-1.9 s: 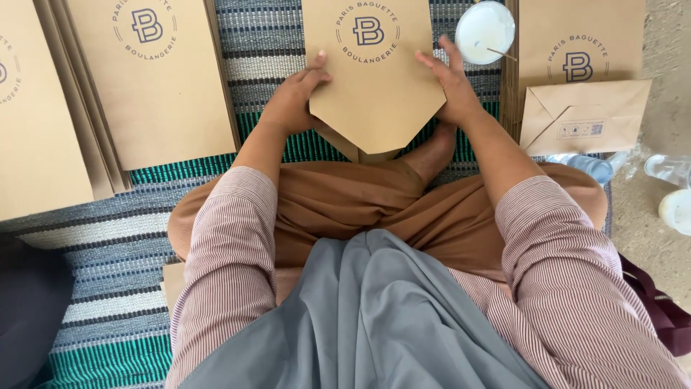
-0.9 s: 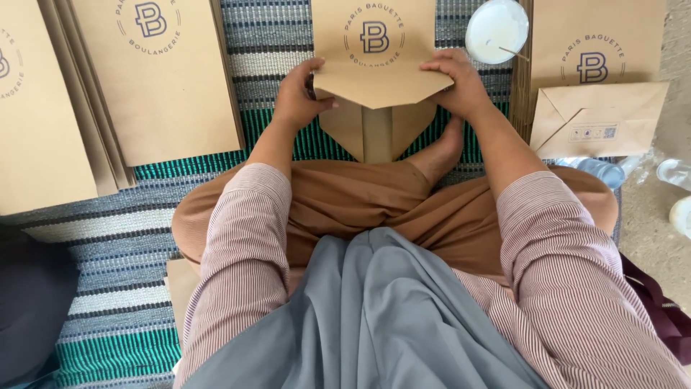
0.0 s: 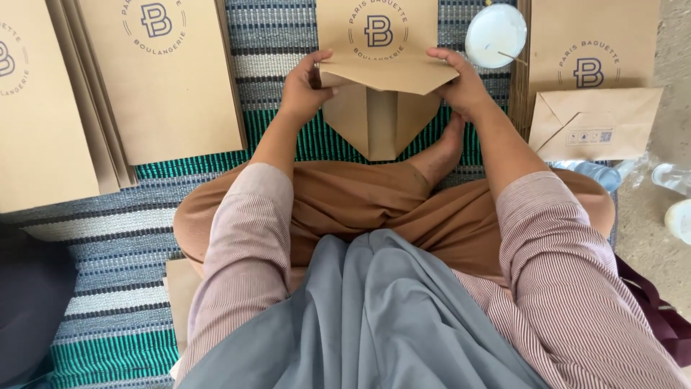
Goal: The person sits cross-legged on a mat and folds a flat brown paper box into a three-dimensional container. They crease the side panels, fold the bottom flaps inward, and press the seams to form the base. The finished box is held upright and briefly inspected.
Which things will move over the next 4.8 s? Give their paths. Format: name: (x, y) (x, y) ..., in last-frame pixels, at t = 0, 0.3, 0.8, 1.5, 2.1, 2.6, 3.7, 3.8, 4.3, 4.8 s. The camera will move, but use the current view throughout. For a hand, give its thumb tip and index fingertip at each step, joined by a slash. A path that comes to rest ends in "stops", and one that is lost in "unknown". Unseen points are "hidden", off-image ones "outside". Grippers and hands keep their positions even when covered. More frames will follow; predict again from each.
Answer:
left hand: (335, 94)/(331, 57) (334, 92)/(331, 60) (317, 89)/(328, 72) (330, 86)/(317, 94) (336, 107)/(341, 86) (326, 115)/(339, 90) (330, 97)/(342, 71) (331, 97)/(342, 71) (340, 98)/(338, 68) (346, 89)/(345, 68)
right hand: (429, 82)/(426, 54) (432, 84)/(426, 58) (452, 94)/(436, 65) (430, 90)/(424, 77) (425, 108)/(418, 85) (440, 118)/(414, 93) (437, 82)/(429, 67) (437, 81)/(430, 67) (432, 82)/(432, 54) (425, 68)/(425, 46)

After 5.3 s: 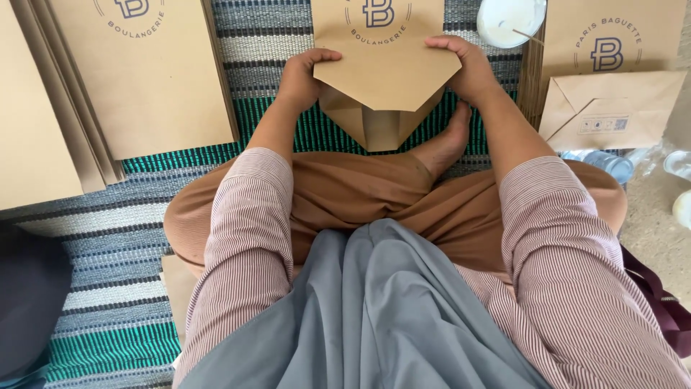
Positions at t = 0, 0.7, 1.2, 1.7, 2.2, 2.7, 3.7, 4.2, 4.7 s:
left hand: (330, 77)/(340, 58) (316, 83)/(339, 64) (318, 83)/(340, 65) (330, 80)/(332, 75) (322, 93)/(340, 74) (326, 99)/(337, 75) (333, 55)/(314, 26) (379, 78)/(386, 50) (384, 84)/(386, 47)
right hand: (432, 69)/(426, 43) (438, 70)/(421, 56) (448, 87)/(419, 58) (432, 70)/(426, 61) (444, 90)/(418, 70) (442, 96)/(417, 70) (416, 51)/(446, 55) (415, 53)/(429, 23) (391, 82)/(382, 63)

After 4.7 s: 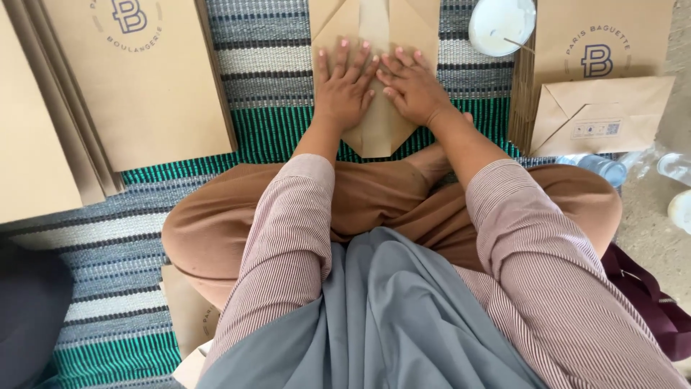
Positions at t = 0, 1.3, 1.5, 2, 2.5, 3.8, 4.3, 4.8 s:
brown paper bag with logo: (375, 63) (371, 55) (372, 52) (372, 48) stops
left hand: (377, 89)/(377, 54) (363, 73)/(352, 38) (354, 54)/(351, 43) (359, 46)/(355, 15) (365, 41)/(364, 7) (372, 69)/(359, 32) (368, 77)/(352, 40) (366, 86)/(356, 52)
right hand: (383, 88)/(374, 69) (387, 57)/(392, 38) (384, 45)/(385, 17) (382, 36)/(384, 15) (376, 32)/outside (370, 71)/(377, 30) (372, 52)/(389, 9) (376, 70)/(393, 30)

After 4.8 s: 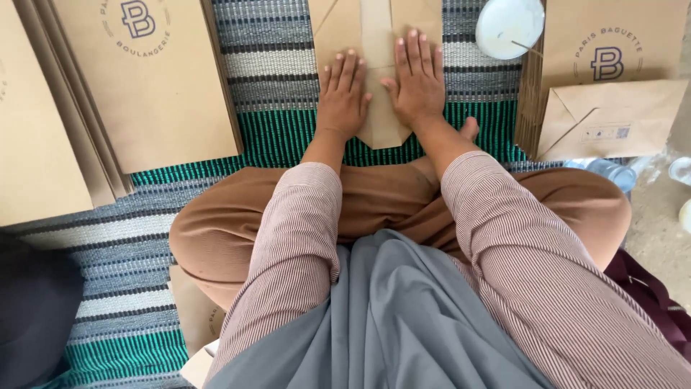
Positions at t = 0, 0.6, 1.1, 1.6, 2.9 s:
brown paper bag with logo: (378, 56) (378, 71) (376, 67) (376, 64) (383, 49)
left hand: (373, 96)/(363, 64) (372, 145)/(361, 65) (372, 148)/(362, 66) (372, 96)/(361, 83) (379, 61)/(372, 24)
right hand: (382, 82)/(399, 42) (399, 144)/(399, 71) (396, 153)/(397, 74) (392, 73)/(397, 44) (378, 54)/(389, 10)

